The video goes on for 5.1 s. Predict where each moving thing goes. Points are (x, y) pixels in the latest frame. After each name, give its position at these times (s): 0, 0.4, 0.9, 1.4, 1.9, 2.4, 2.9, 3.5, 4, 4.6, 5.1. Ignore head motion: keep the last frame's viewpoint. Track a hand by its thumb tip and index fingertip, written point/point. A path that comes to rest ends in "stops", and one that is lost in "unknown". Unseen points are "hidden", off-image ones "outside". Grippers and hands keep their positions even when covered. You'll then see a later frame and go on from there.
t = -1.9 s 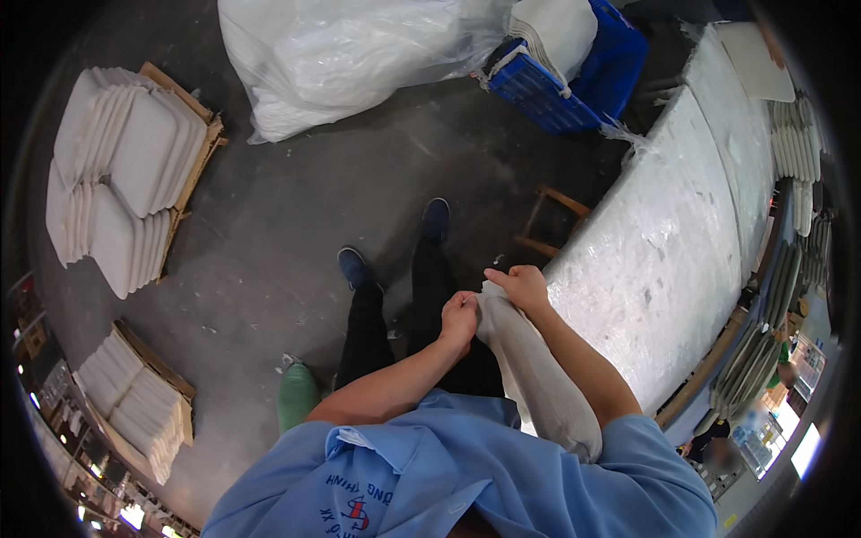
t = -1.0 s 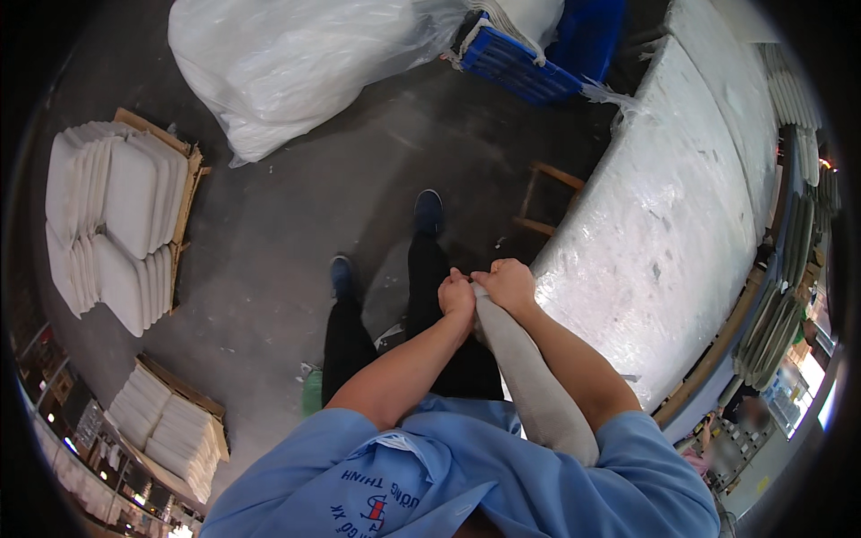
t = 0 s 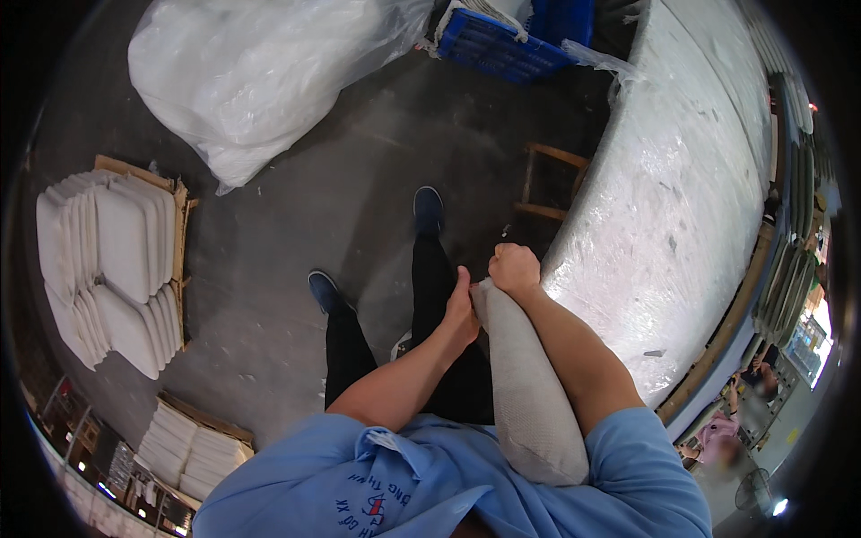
light grey fabric-covered seat cushion: (530, 390) (538, 388) (522, 395) (475, 400) (483, 403) (476, 407) (457, 392) (473, 407) (515, 431) (605, 474) (610, 462)
left hand: (466, 269)/(491, 281) (481, 278)/(505, 286) (480, 266)/(497, 278) (492, 325)/(481, 299) (510, 330)/(511, 298) (528, 303)/(540, 262) (529, 279)/(513, 262) (531, 276)/(515, 260) (527, 331)/(526, 306) (558, 488)/(615, 465) (586, 431)/(642, 416)
right hand: (495, 258)/(499, 261) (495, 256)/(498, 259) (492, 255)/(494, 255) (489, 248)/(490, 250) (508, 253)/(513, 252) (566, 363)/(562, 362) (574, 345)/(568, 343) (569, 366)/(568, 361) (579, 435)/(570, 422) (615, 485)/(604, 482) (630, 480)/(629, 476)

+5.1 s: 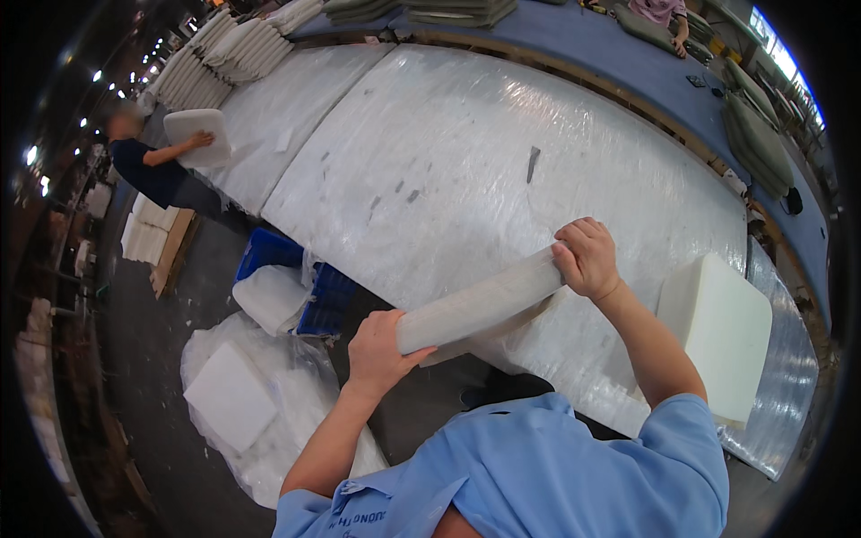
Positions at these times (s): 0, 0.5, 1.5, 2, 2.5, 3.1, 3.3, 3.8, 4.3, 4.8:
light grey fabric-covered seat cushion: (482, 309) (486, 310) (522, 365) (440, 313) (434, 321) (457, 361) (449, 362) (454, 365) (452, 355) (456, 344)
left hand: (430, 347)/(403, 314) (422, 371)/(406, 318) (338, 367)/(338, 352) (310, 359)/(313, 336) (389, 331)/(402, 319) (440, 281)/(440, 273) (438, 275)/(440, 273) (454, 278)/(448, 281) (454, 271)/(447, 279) (436, 273)/(423, 283)
right hand: (554, 246)/(562, 241) (594, 247)/(600, 228) (577, 374)/(606, 360) (468, 338)/(460, 296) (437, 386)/(425, 339) (469, 291)/(471, 278) (470, 288)/(474, 277) (484, 271)/(490, 278) (480, 269)/(487, 280) (502, 278)/(510, 285)

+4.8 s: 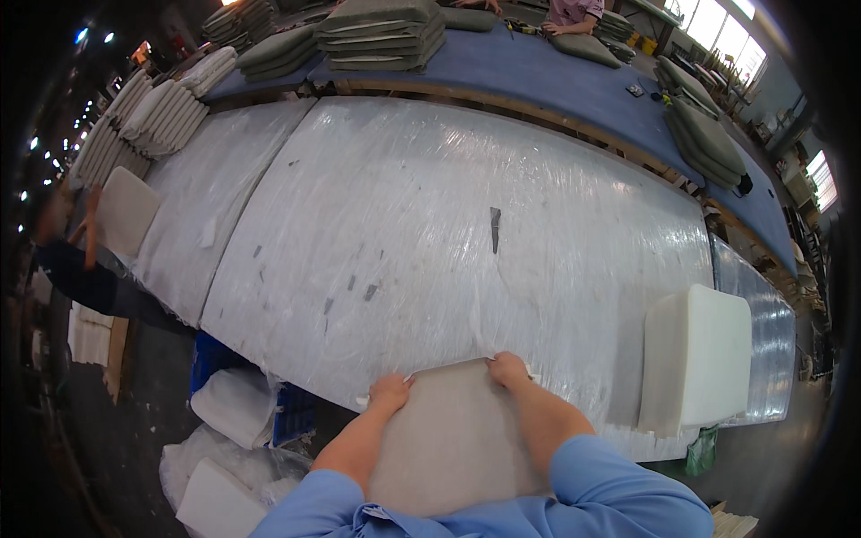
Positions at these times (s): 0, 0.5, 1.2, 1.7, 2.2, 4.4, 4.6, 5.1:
light grey fabric-covered seat cushion: (455, 441) (458, 445) (455, 443) (466, 431) (451, 419) (460, 460) (460, 463) (462, 454)
left hand: (415, 377)/(402, 387) (416, 375)/(407, 388) (396, 387)/(395, 387) (395, 392)/(392, 386) (303, 401)/(342, 401) (398, 424)/(366, 435) (399, 407)/(371, 424) (381, 406)/(375, 411)
right hand: (485, 362)/(493, 365) (489, 362)/(495, 371) (497, 361)/(502, 367) (509, 373)/(512, 360) (580, 366)/(557, 375) (521, 396)/(547, 406) (520, 385)/(543, 398) (530, 378)/(530, 393)

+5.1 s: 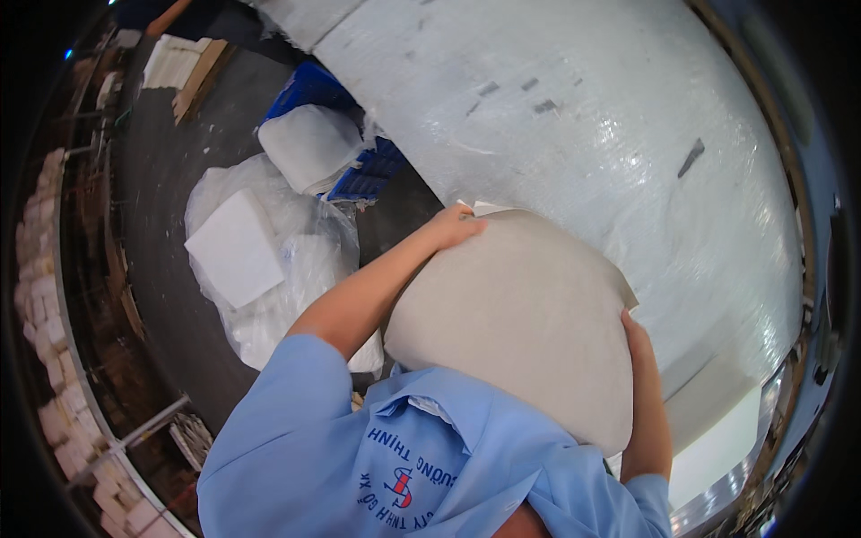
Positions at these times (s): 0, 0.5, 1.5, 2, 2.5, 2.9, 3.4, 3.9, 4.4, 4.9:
light grey fabric-covered seat cushion: (518, 323) (545, 318) (497, 358) (472, 355) (471, 324) (515, 305) (555, 294) (554, 290) (557, 291) (542, 299)
left hand: (485, 221)/(470, 221) (393, 236)/(449, 258) (461, 342)/(467, 302) (429, 317)/(465, 317) (443, 304)/(475, 314) (459, 266)/(486, 270) (493, 282)/(488, 274) (487, 278)/(488, 281) (482, 281)/(492, 275) (473, 289)/(491, 276)
right hand: (623, 307)/(608, 317) (691, 345)/(659, 333) (452, 363)/(464, 303) (445, 347)/(465, 334) (449, 365)/(463, 343) (482, 290)/(491, 282) (482, 249)/(477, 242) (491, 240)/(503, 233) (477, 247)/(494, 246) (462, 267)/(491, 256)

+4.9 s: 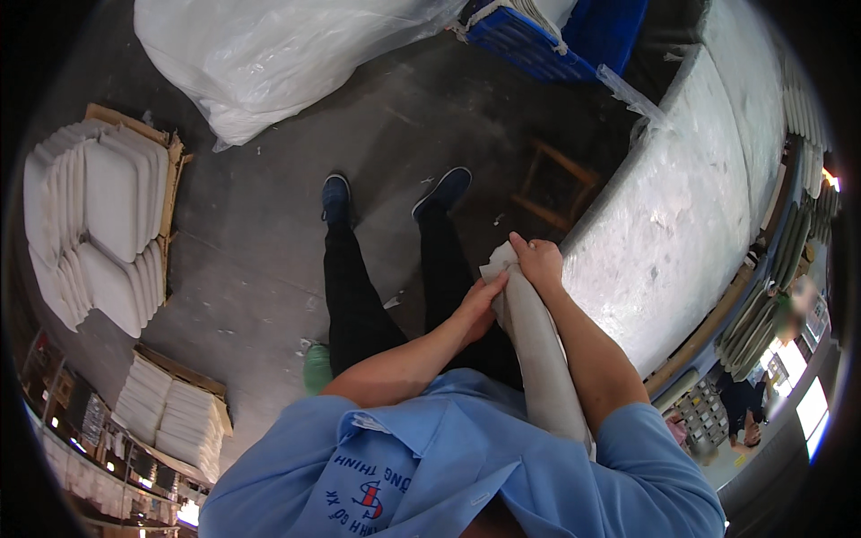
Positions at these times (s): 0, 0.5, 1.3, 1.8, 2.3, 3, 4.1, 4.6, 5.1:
light grey fabric-covered seat cushion: (542, 352) (547, 356) (536, 351) (531, 362) (522, 372) (528, 373) (596, 432) (582, 455) (579, 438)
left hand: (501, 268)/(510, 270) (504, 265)/(512, 264) (500, 252)/(509, 257) (499, 253)/(518, 264) (499, 249)/(510, 257) (563, 360)/(559, 378) (596, 438)/(628, 398) (591, 415)/(599, 397) (604, 378)/(587, 380)
right hand: (509, 235)/(526, 257) (513, 236)/(532, 240) (511, 235)/(509, 234) (514, 234)/(512, 235) (512, 229)/(510, 228) (508, 227)/(504, 224) (595, 453)/(630, 423) (566, 429)/(609, 419) (583, 418)/(598, 416)

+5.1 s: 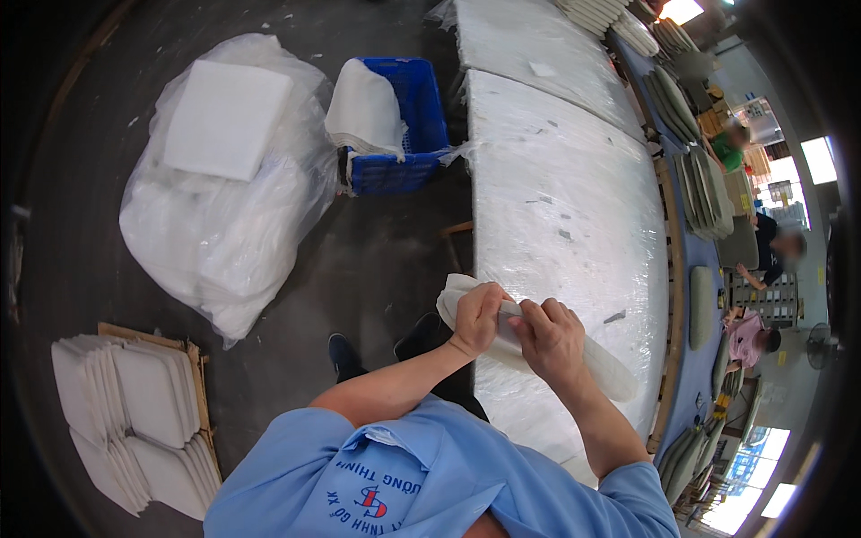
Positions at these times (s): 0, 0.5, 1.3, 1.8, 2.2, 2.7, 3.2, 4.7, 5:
light grey fabric-covered seat cushion: (535, 339) (504, 323) (517, 337) (534, 333) (530, 338) (503, 352) (483, 335) (522, 374) (560, 395)
left hand: (496, 285)/(506, 304) (484, 295)/(494, 292) (450, 304)/(461, 307) (448, 300)/(468, 300) (451, 302)/(469, 300) (443, 297)/(453, 303) (474, 297)/(493, 306) (474, 390)/(469, 361) (451, 402)/(458, 383)
right hand: (514, 320)/(524, 311) (520, 325)/(512, 309) (457, 289)/(466, 285) (448, 290)/(463, 281) (452, 292)/(454, 291) (444, 295)/(445, 294) (425, 293)/(430, 291) (566, 416)/(557, 403) (603, 409)/(612, 392)

